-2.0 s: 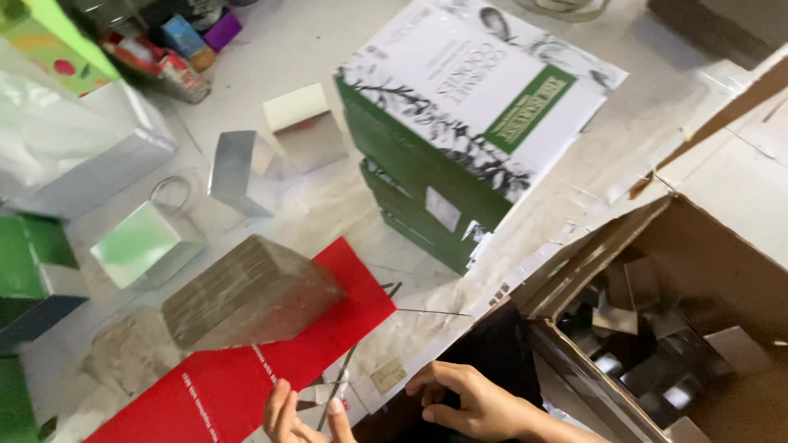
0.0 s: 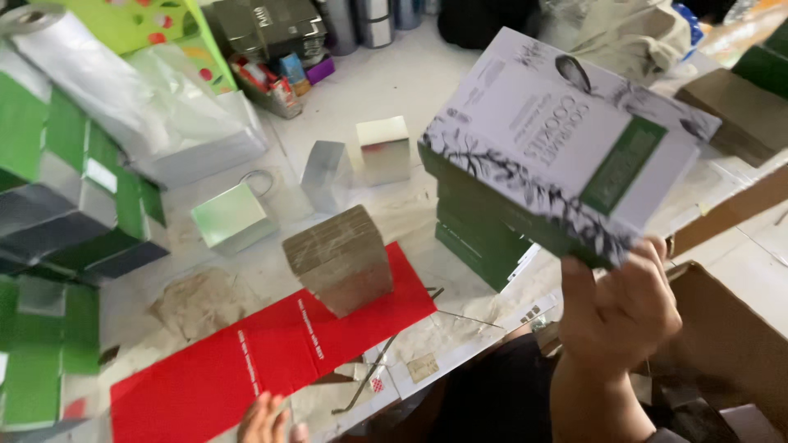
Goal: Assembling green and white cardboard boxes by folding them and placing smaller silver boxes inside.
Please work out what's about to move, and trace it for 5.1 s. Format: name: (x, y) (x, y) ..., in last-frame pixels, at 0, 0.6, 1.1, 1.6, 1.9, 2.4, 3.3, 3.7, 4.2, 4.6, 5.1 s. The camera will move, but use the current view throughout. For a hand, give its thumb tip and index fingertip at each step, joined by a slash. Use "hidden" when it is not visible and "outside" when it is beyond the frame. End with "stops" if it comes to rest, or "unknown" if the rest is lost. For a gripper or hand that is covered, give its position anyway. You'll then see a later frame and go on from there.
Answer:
green and white cookie box: (566, 148) outside outside outside outside (373, 436) (387, 330) stops
silver cardboard sleeve: (233, 218) (233, 218) (233, 218) (233, 218) (233, 218) (233, 218) (233, 218) (233, 218) (233, 218) (201, 216) (322, 271)
left hand: (320, 433)/(283, 401) outside outside outside outside outside/(353, 404) (398, 384)/(331, 336) (336, 409)/(287, 368) (239, 257)/(197, 236) (175, 239)/(178, 231) (239, 269)/(240, 240)
right hand: (568, 263)/(591, 290) outside outside outside outside (426, 437)/(407, 388) (466, 338)/(463, 299) (453, 384)/(451, 313) (474, 366)/(467, 316) (505, 348)/(495, 308) (392, 314)/(394, 192)

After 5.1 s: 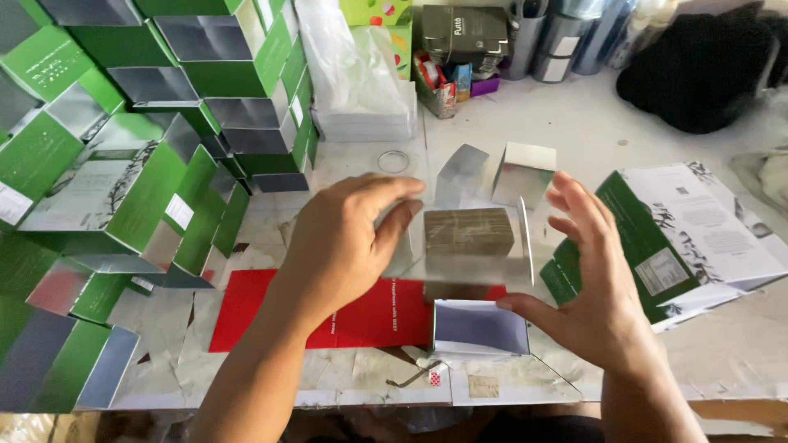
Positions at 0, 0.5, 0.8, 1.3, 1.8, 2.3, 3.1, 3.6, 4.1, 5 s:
green and white cookie box: (480, 327) (480, 327) (480, 327) (480, 327) (480, 327) (480, 327) (480, 327) (480, 327) (482, 356) (488, 322)
silver cardboard sleeve: (468, 244) (515, 244) (518, 249) (528, 265) (526, 271) (516, 267) (542, 312) (493, 339) (495, 351) (494, 361)
left hand: (414, 212)/(420, 190) (469, 307)/(444, 214) (432, 254)/(449, 230) (449, 294)/(452, 262) (438, 289)/(432, 249) (414, 277)/(423, 228) (479, 367)/(444, 272) (464, 365)/(434, 306) (461, 362)/(432, 306) (463, 348)/(439, 356)
right hand: (505, 311)/(563, 202) (542, 313)/(570, 215) (539, 273)/(579, 225) (574, 269)/(605, 267) (593, 277)/(598, 281) (577, 287)/(592, 270) (544, 386)/(572, 281) (515, 363)/(526, 299) (508, 371)/(536, 296) (508, 359)/(510, 323)

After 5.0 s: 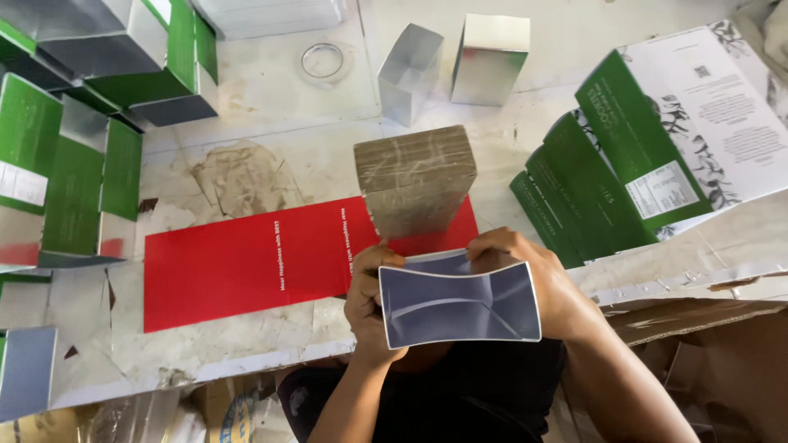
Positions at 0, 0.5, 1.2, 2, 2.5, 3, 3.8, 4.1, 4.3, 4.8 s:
green and white cookie box: (449, 265) (451, 286) (439, 296) (445, 283) (445, 283) (471, 285) (710, 202) (721, 89) (717, 48) (651, 35)
silver cardboard sleeve: (459, 303) (452, 283) (463, 288) (457, 281) (457, 281) (482, 263) (491, 166) (480, 121) (480, 119) (447, 156)
left hand: (423, 300)/(397, 310) (437, 321)/(392, 311) (429, 335)/(340, 285) (374, 442)/(379, 433) (370, 424)/(369, 424) (438, 326)/(395, 258) (446, 299)/(431, 251) (409, 226)/(364, 168) (402, 225)/(373, 172) (395, 245)/(369, 189)
right hand: (473, 308)/(474, 264) (468, 325)/(470, 257) (427, 439)/(447, 377) outside/(438, 375) (428, 434)/(408, 388) (438, 402)/(430, 369) (696, 276)/(684, 290) (689, 186)/(754, 109) (682, 151)/(724, 78) (648, 118)/(652, 51)

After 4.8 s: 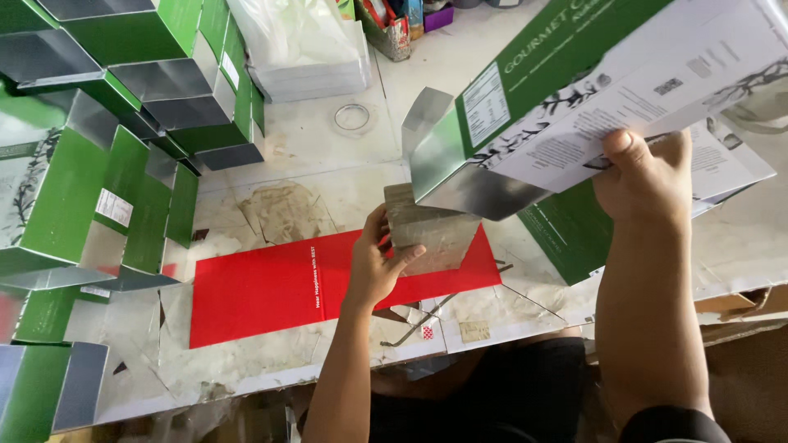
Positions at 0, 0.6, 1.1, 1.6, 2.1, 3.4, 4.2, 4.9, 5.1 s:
green and white cookie box: (609, 86) (464, 126) (442, 217) (445, 207) (437, 217) (419, 217) (470, 198) (437, 206) (449, 215)
silver cardboard sleeve: (465, 178) (433, 231) hidden hidden hidden hidden hidden hidden hidden
left hand: (424, 255)/(399, 212) (429, 245)/(353, 159) (431, 278)/(392, 212) (436, 264)/(411, 218) (430, 263)/(402, 210) (430, 256)/(403, 208) (432, 250)/(415, 212) (431, 255)/(403, 205) (431, 257)/(407, 210)
right hand: (613, 137)/(612, 96) (473, 231)/(474, 167) (451, 281)/(448, 236) (450, 269)/(451, 231) (429, 178)/(401, 104) (405, 201)/(374, 165) (344, 219)/(326, 158) (407, 168)/(394, 110) (353, 181)/(341, 117)

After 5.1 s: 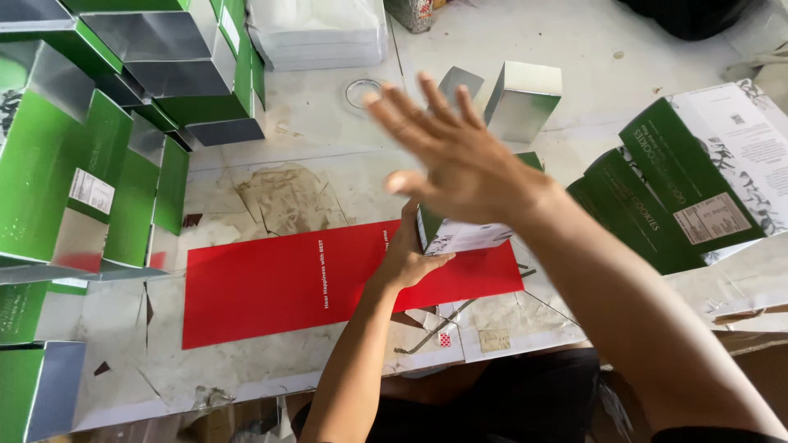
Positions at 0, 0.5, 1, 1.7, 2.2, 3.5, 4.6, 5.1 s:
green and white cookie box: (474, 215) (506, 199) (474, 215) (472, 203) (471, 213) (473, 200) (302, 258) (292, 228)
silver cardboard sleeve: hidden hidden hidden hidden hidden hidden (475, 368) (436, 309)
left hand: (453, 260)/(428, 206) (454, 258)/(443, 233) (454, 262)/(426, 204) (455, 265)/(431, 213) (463, 259)/(444, 203) (457, 268)/(436, 207) (220, 320)/(304, 226) (228, 325)/(293, 255)
right hand: (392, 186)/(377, 103) (359, 210)/(350, 139) (458, 192)/(443, 117) (468, 269)/(483, 226) (482, 270)/(485, 226) (482, 261)/(482, 213) (494, 429)/(466, 377) (373, 357)/(397, 349)

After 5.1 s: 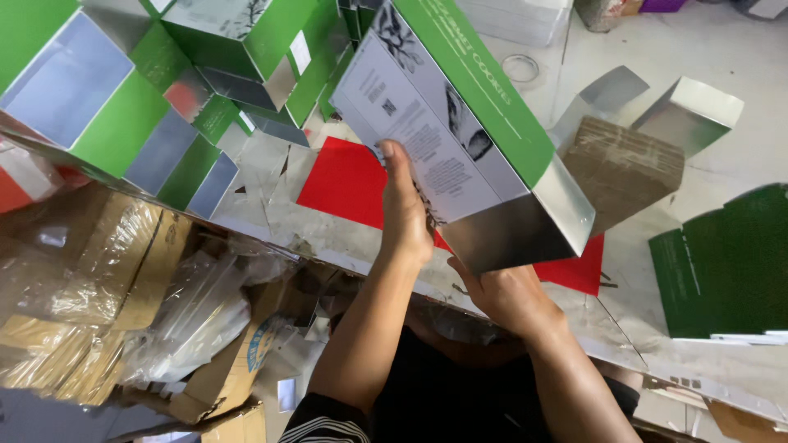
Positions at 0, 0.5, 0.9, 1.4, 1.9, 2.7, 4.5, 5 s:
green and white cookie box: (443, 111) (247, 288) (299, 361) (402, 243) (451, 242) (297, 368) outside outside
silver cardboard sleeve: (523, 228) (289, 351) (314, 413) (394, 344) (477, 372) (278, 438) hidden outside
left hand: (386, 139)/(426, 142) (246, 333)/(235, 318) (290, 384)/(269, 379) (384, 298)/(312, 255) (389, 273)/(394, 243) (289, 392)/(268, 353) outside outside
right hand: (449, 251)/(468, 258) (459, 395)/(436, 353) (463, 415)/(441, 372) (423, 329)/(434, 254) (467, 251)/(438, 228) (449, 387)/(431, 351) unknown

